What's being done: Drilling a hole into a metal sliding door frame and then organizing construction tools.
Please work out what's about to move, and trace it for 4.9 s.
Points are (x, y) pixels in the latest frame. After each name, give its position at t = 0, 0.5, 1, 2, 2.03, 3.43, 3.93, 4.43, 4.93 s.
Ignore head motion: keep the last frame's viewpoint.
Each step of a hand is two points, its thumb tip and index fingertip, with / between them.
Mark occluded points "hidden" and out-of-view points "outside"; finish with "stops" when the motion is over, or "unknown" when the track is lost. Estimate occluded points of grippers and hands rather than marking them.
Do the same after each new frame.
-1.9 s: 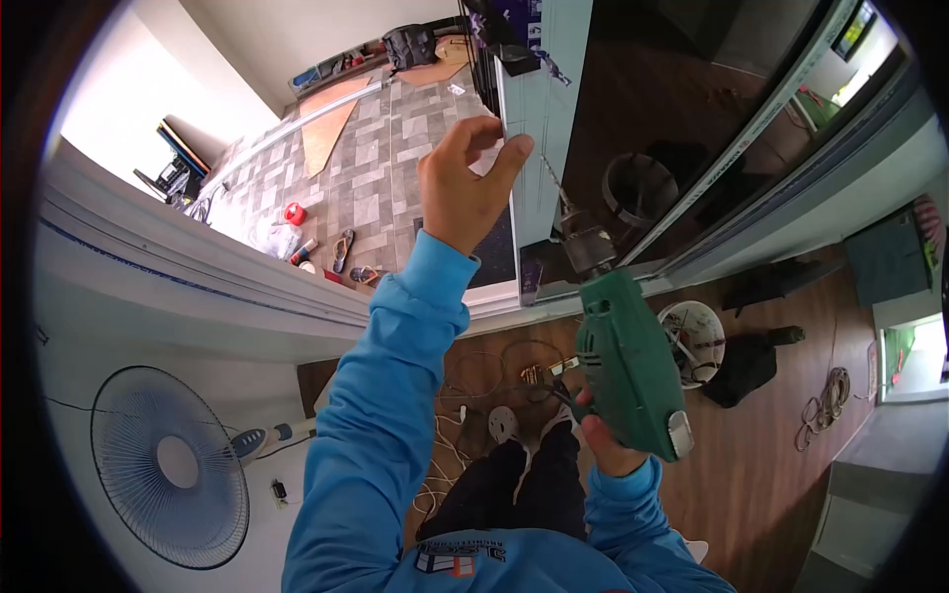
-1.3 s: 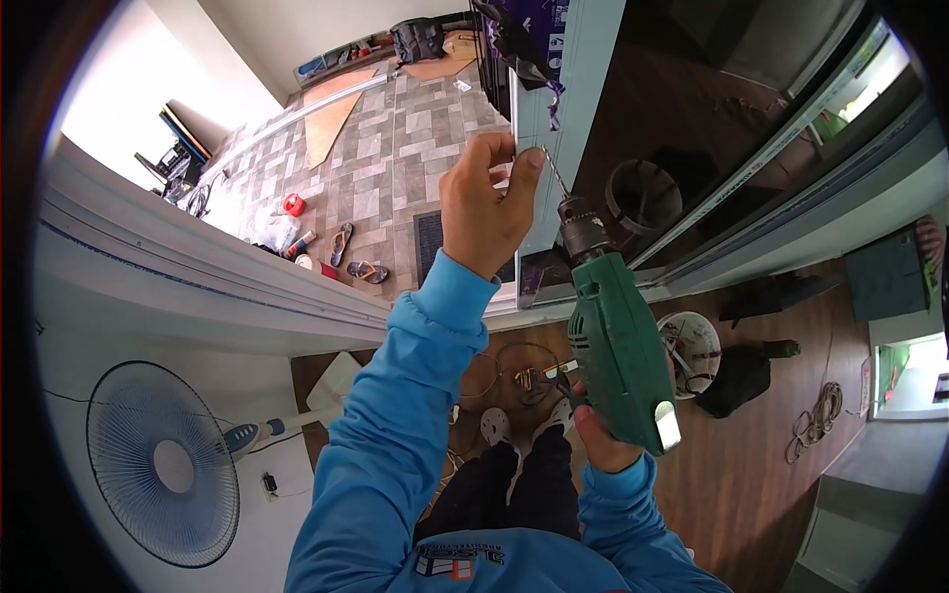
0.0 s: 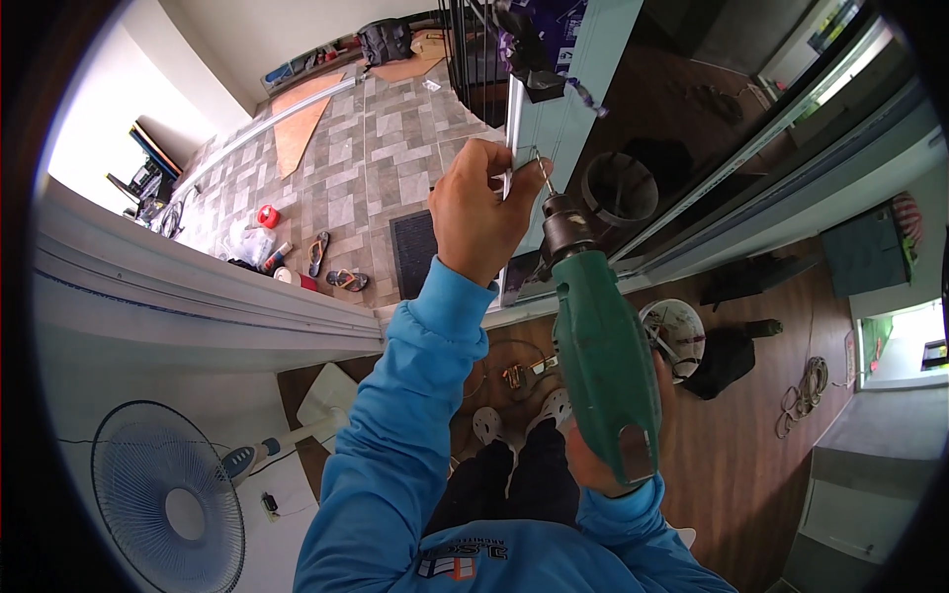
green electric drill: (601, 348) (605, 352) (602, 350) (587, 325) (590, 320) (584, 389) (618, 339) (608, 348) (600, 351)
left hand: (548, 166)/(509, 169) (548, 169)/(510, 171) (546, 170)/(509, 170) (536, 173)/(509, 167) (536, 172)/(509, 165) (576, 278)/(597, 289) (549, 166)/(505, 123) (544, 159)/(506, 125) (550, 167)/(515, 133)
right hand: (581, 417)/(642, 353) (590, 410)/(629, 363) (628, 411)/(634, 350) (560, 402)/(632, 345) (562, 396)/(638, 336) (567, 442)/(612, 391) (597, 405)/(650, 347) (579, 407)/(634, 353) (572, 410)/(618, 364)

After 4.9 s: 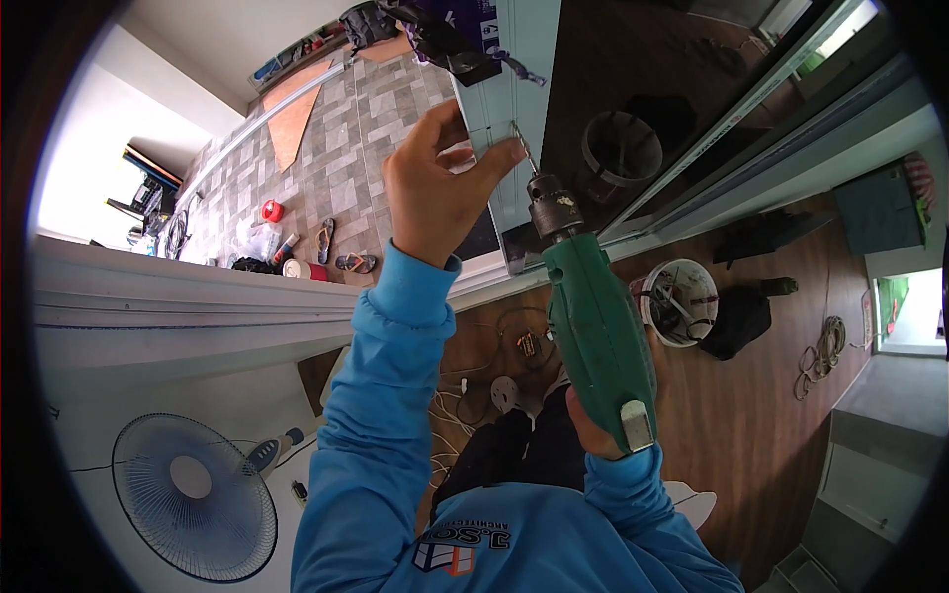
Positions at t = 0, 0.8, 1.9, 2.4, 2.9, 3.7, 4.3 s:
green electric drill: (596, 326) (592, 324) (588, 337) (577, 336) (562, 337) (555, 336) (567, 295)
left hand: (517, 144)/(479, 111) (514, 132)/(496, 117) (518, 142)/(500, 120) (520, 146)/(500, 119) (521, 145)/(501, 120) (521, 144)/(497, 118) (502, 139)/(488, 116)
right hand: (569, 388)/(616, 338) (567, 386)/(617, 335) (590, 377)/(619, 324) (574, 411)/(630, 340) (537, 404)/(614, 340) (538, 411)/(615, 339) (579, 385)/(637, 293)

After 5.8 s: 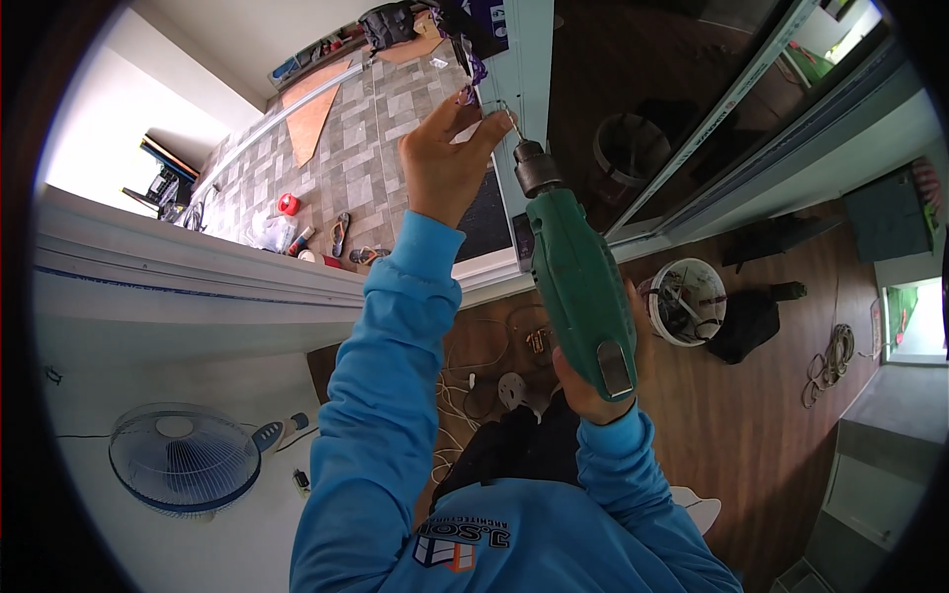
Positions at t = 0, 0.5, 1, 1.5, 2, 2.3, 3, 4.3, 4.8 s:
green electric drill: (578, 282) (577, 288) (577, 289) (573, 291) (564, 247) (566, 320) (548, 467) (752, 560) (742, 562)
left hand: (502, 119)/(480, 90) (503, 113)/(481, 93) (511, 131)/(503, 109) (516, 133)/(508, 110) (519, 132)/(509, 106) (515, 143)/(504, 117) (560, 366)/(548, 396) (809, 515)/(807, 523) (805, 511)/(806, 515)
right hand: (562, 344)/(625, 278) (558, 352)/(607, 292) (548, 351)/(600, 305) (545, 348)/(597, 300) (560, 317)/(602, 265) (545, 370)/(596, 327) (563, 492)/(581, 470) (718, 577)/(775, 541) (707, 580)/(764, 541)

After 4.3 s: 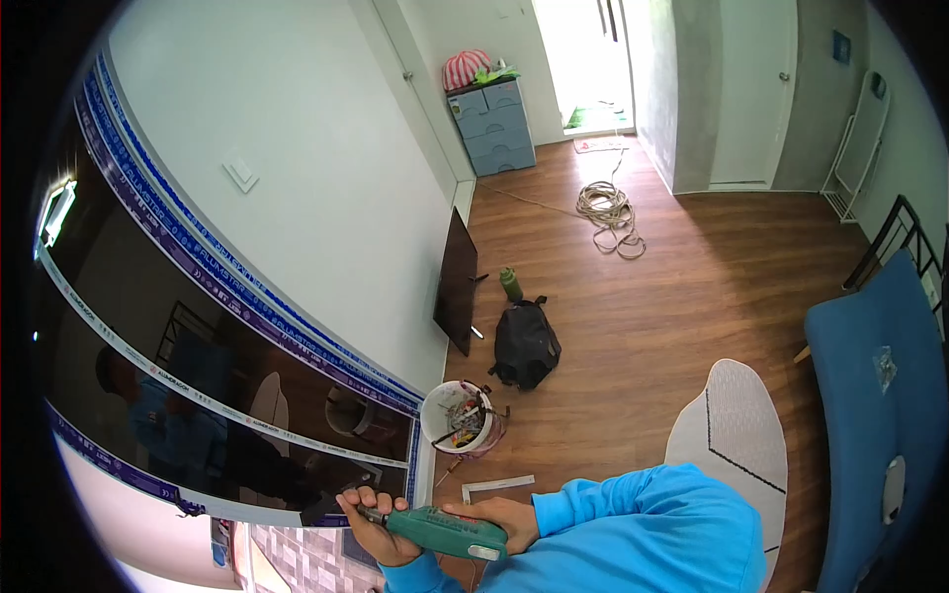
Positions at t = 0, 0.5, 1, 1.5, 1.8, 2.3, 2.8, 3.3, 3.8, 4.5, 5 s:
green electric drill: (440, 531) (448, 536) (414, 562) outside outside outside outside outside outside outside (318, 586)
left hand: (335, 501)/(354, 499) (346, 499)/(361, 494) (312, 532)/(326, 533) (271, 571)/(281, 571) (248, 592)/(255, 590) outside (274, 585)/(283, 587) (296, 591)/outside (287, 588)/(298, 589) (294, 577)/(305, 583) (282, 563)/(294, 569)
right hand: (484, 553)/(443, 501) (490, 560)/(447, 509) (478, 586)/(408, 530) outside/(348, 575) outside/(351, 582) outside outside outside outside (351, 590)/(321, 588) (345, 591)/(312, 575)

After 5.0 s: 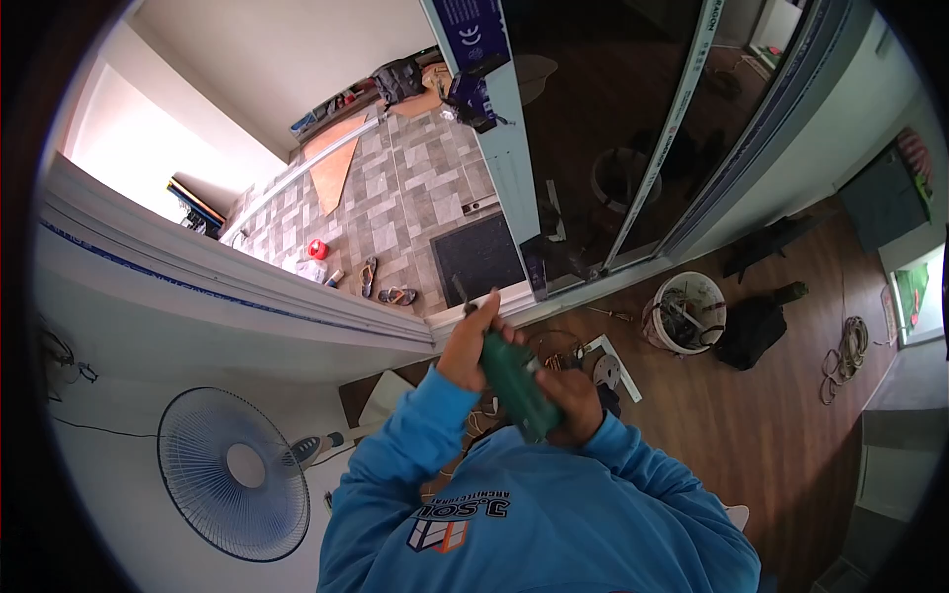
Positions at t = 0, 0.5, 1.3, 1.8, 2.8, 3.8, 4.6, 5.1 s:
green electric drill: (515, 381) (559, 267) (548, 268) (535, 270) (512, 271) (506, 269) (497, 249) (458, 241)
left hand: (489, 297)/(499, 322) (507, 177)/(485, 158) (502, 174)/(489, 162) (506, 182)/(500, 160) (502, 182)/(496, 163) (491, 178)/(493, 165) (502, 176)/(492, 173) (505, 182)/(493, 172)
right hand: (533, 410)/(533, 369) (549, 326)/(590, 265) (540, 322)/(581, 264) (531, 319)/(568, 264) (520, 329)/(537, 267) (515, 322)/(530, 266) (495, 307)/(513, 245) (440, 305)/(482, 242)

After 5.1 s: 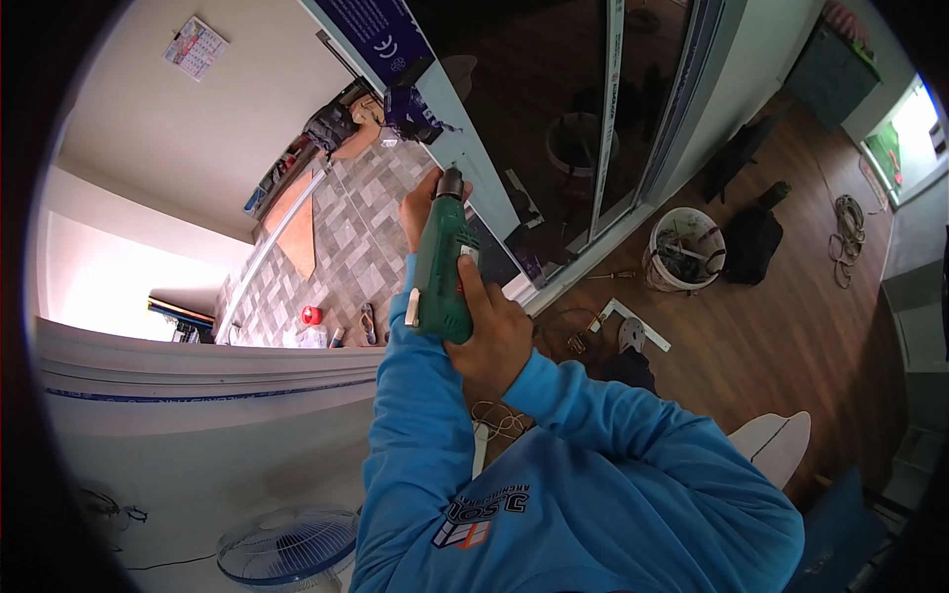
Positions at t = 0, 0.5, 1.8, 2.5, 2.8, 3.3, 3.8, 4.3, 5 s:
green electric drill: (443, 261) (507, 245) (573, 173) (577, 157) (568, 227) (567, 250) (574, 255) (573, 256) (581, 257)
left hand: (469, 185)/(453, 181) (461, 185)/(453, 170) (465, 193)/(455, 174) (466, 195)/(454, 170) (472, 186)/(457, 166) (474, 163)/(456, 156) (471, 160)/(461, 162) (471, 162)/(457, 157) (479, 166)/(456, 154)
right hand: (448, 331)/(468, 253) (522, 306)/(543, 228) (625, 220)/(584, 159) (633, 196)/(579, 162) (596, 287)/(593, 208) (573, 310)/(591, 238) (571, 312)/(591, 246) (576, 295)/(589, 244) (588, 300)/(592, 254)

